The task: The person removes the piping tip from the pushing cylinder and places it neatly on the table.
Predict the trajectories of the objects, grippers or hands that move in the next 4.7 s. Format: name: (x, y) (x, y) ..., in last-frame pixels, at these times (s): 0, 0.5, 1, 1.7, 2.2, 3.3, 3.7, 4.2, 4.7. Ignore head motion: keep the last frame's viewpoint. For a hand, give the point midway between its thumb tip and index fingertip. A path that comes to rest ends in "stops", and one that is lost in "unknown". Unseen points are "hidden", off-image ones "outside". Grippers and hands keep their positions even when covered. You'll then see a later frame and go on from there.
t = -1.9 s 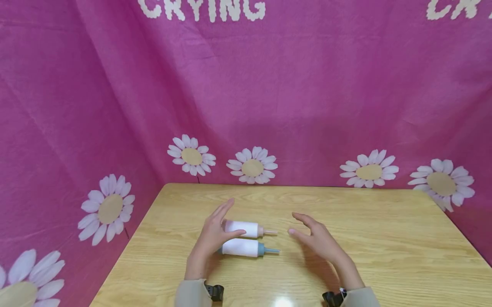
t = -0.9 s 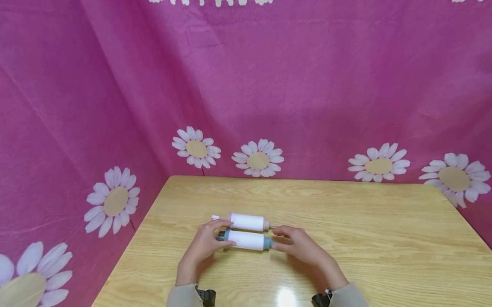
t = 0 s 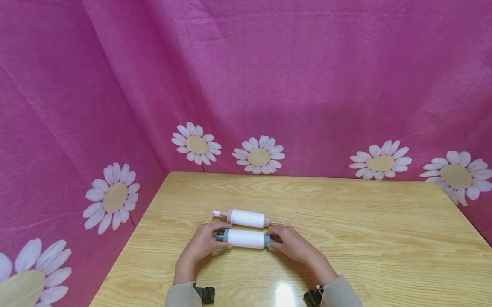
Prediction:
white icing syringe with blue collar: (245, 239) (245, 239) (249, 235) (268, 234) (283, 236) (302, 242) (296, 237) stops
blue piping tip: (274, 241) (275, 241) (281, 237) (305, 237) (326, 240) (347, 246) (347, 242) (341, 242) (340, 241)
blue screw ring: (267, 240) (268, 240) (273, 237) (294, 236) (313, 239) (334, 245) (328, 240) stops
left hand: (236, 232) (237, 232) (240, 230) (257, 229) (272, 230) (288, 237) (283, 233) stops
right hand: (269, 237) (269, 236) (274, 232) (294, 232) (311, 236) (335, 238) (330, 233) (325, 235) (324, 235)

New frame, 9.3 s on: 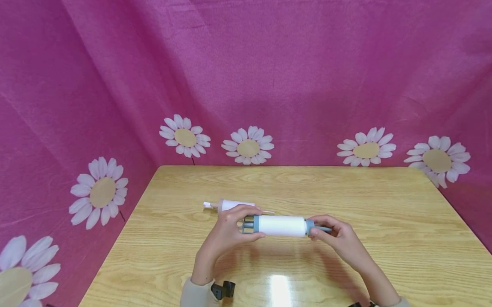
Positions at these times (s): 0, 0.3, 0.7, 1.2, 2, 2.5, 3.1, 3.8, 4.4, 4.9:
white icing syringe with blue collar: (278, 225) (278, 224) (275, 224) (275, 225) (278, 232) (279, 238) (277, 241) (276, 244) stops
left hand: (266, 222) (265, 222) (263, 222) (263, 222) (265, 228) (268, 233) (267, 236) (267, 237) (269, 224) (281, 223)

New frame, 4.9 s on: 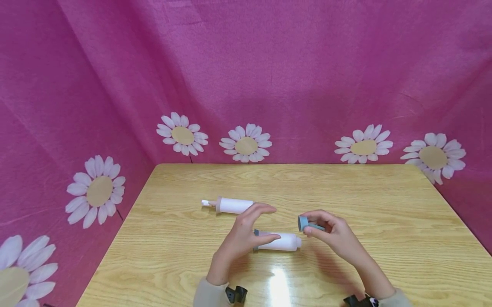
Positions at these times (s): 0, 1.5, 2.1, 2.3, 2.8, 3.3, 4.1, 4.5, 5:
blue piping tip: (316, 227) (298, 227) (293, 229) (286, 230) (284, 228) (283, 228) (289, 229) (294, 229) (301, 231)
blue screw ring: (303, 223) (288, 224) (290, 229) (290, 231) (290, 228) (292, 230) (305, 229) (317, 229) (332, 231)
left hand: (279, 221) (289, 222) (291, 227) (290, 227) (289, 226) (287, 226) (290, 227) (295, 228) (303, 230)
right hand: (304, 219) (303, 226) (301, 227) (300, 229) (293, 224) (292, 226) (305, 224) (318, 224) (333, 226)

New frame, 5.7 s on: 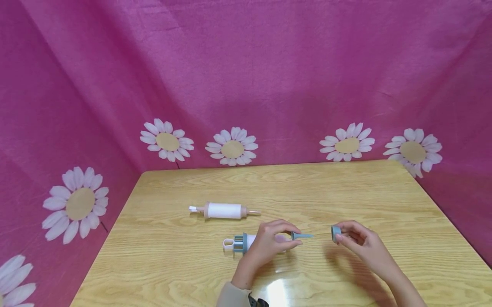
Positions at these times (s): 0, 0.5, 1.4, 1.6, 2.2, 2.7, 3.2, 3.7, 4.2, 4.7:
blue piping tip: (302, 236) (309, 239) (310, 239) (311, 239) (312, 239) (313, 241) stops
blue screw ring: (336, 233) (345, 234) (338, 238) (337, 238) (338, 241) stops
left hand: (302, 234) (310, 237) (311, 237) (311, 238) (313, 238) (315, 239) (312, 240) stops
right hand: (335, 227) (344, 229) (334, 234) (334, 236) stops

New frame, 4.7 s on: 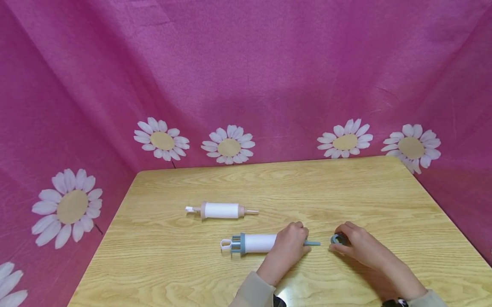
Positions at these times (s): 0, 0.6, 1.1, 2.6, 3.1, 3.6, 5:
white icing syringe with pink ends: (221, 210) (221, 210) (221, 210) (221, 210) (221, 212) (220, 211) (254, 233)
left hand: (308, 240) (310, 229) (286, 215) (214, 204) (213, 209) (212, 211) (238, 231)
right hand: (331, 237) (331, 225) (316, 222) (272, 221) (272, 223) (274, 222) (285, 226)

